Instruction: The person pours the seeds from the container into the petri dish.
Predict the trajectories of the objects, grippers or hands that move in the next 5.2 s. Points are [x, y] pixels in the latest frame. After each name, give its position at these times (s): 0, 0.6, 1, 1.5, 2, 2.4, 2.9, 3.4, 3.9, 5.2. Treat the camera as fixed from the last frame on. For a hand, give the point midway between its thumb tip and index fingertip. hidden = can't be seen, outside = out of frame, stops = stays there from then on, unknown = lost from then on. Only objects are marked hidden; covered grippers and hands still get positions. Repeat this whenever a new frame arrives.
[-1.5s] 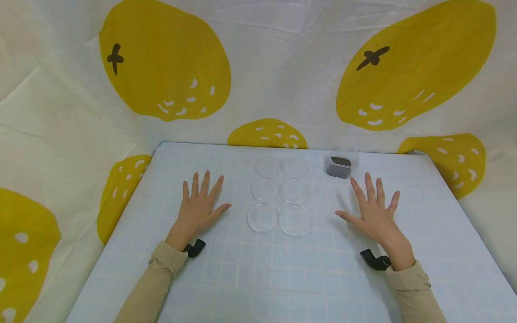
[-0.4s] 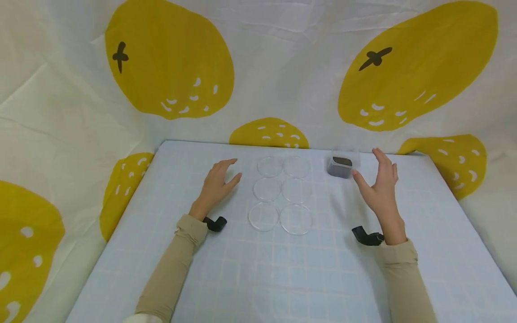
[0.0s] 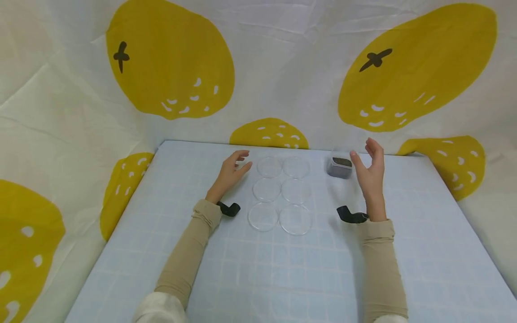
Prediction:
clear plastic container of dark seeds: [342, 164] [342, 164] [343, 163] [343, 162] [340, 162] [332, 157] [323, 151] [309, 144] [298, 142] [288, 149]
left hand: [249, 158] [261, 157] [262, 161] stops
right hand: [363, 145] [364, 150] [352, 159] [346, 163] [342, 160] [333, 155] [323, 149] [310, 141] [298, 138] [287, 147]

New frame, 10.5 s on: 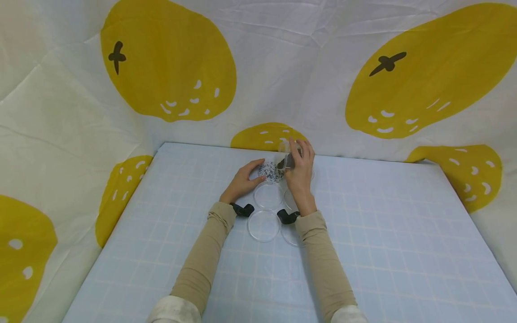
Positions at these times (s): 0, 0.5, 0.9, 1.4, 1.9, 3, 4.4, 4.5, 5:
clear plastic container of dark seeds: [288, 157] [290, 156] [291, 156] [295, 152] [317, 151] [353, 172] stops
right hand: [292, 152] [296, 154] [298, 152] [299, 150] [322, 146] [357, 167] [371, 161] [371, 158] [351, 149]

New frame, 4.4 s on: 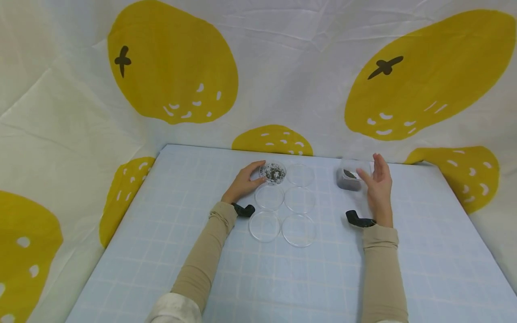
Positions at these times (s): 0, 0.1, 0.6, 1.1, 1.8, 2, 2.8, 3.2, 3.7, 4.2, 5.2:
clear round petri dish lid: [301, 175] [301, 175] [301, 175] [301, 175] [301, 175] [301, 175] [300, 175] [300, 173] [301, 174] [300, 172] [293, 163]
right hand: [370, 162] [370, 159] [350, 150] [321, 158] [309, 172] [310, 174] [308, 176] [305, 174] [305, 173] [305, 171] [295, 160]

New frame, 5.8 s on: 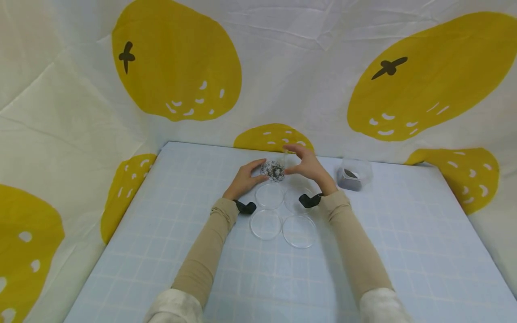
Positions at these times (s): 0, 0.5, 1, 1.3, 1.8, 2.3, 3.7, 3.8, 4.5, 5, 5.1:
clear round petri dish lid: [284, 161] [275, 164] [271, 167] stops
right hand: [283, 159] [270, 162] [266, 167] [265, 168] [265, 169] [267, 167] [371, 151] [376, 155] [361, 176] [358, 178] [357, 178]

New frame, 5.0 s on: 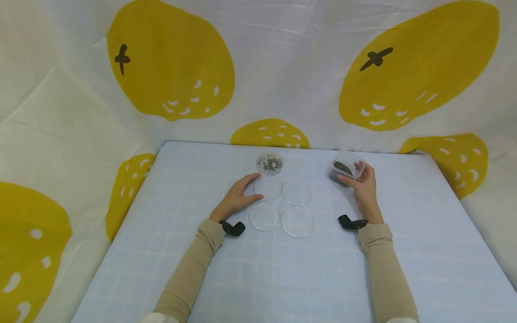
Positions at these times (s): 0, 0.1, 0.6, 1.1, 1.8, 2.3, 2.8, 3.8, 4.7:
clear plastic container of dark seeds: [347, 168] [345, 167] [340, 164] [322, 164] [308, 157] [303, 156] [299, 163] [293, 168] [288, 171]
right hand: [352, 169] [351, 169] [345, 162] [326, 163] [312, 158] [305, 157] [298, 164] [292, 168] [290, 171]

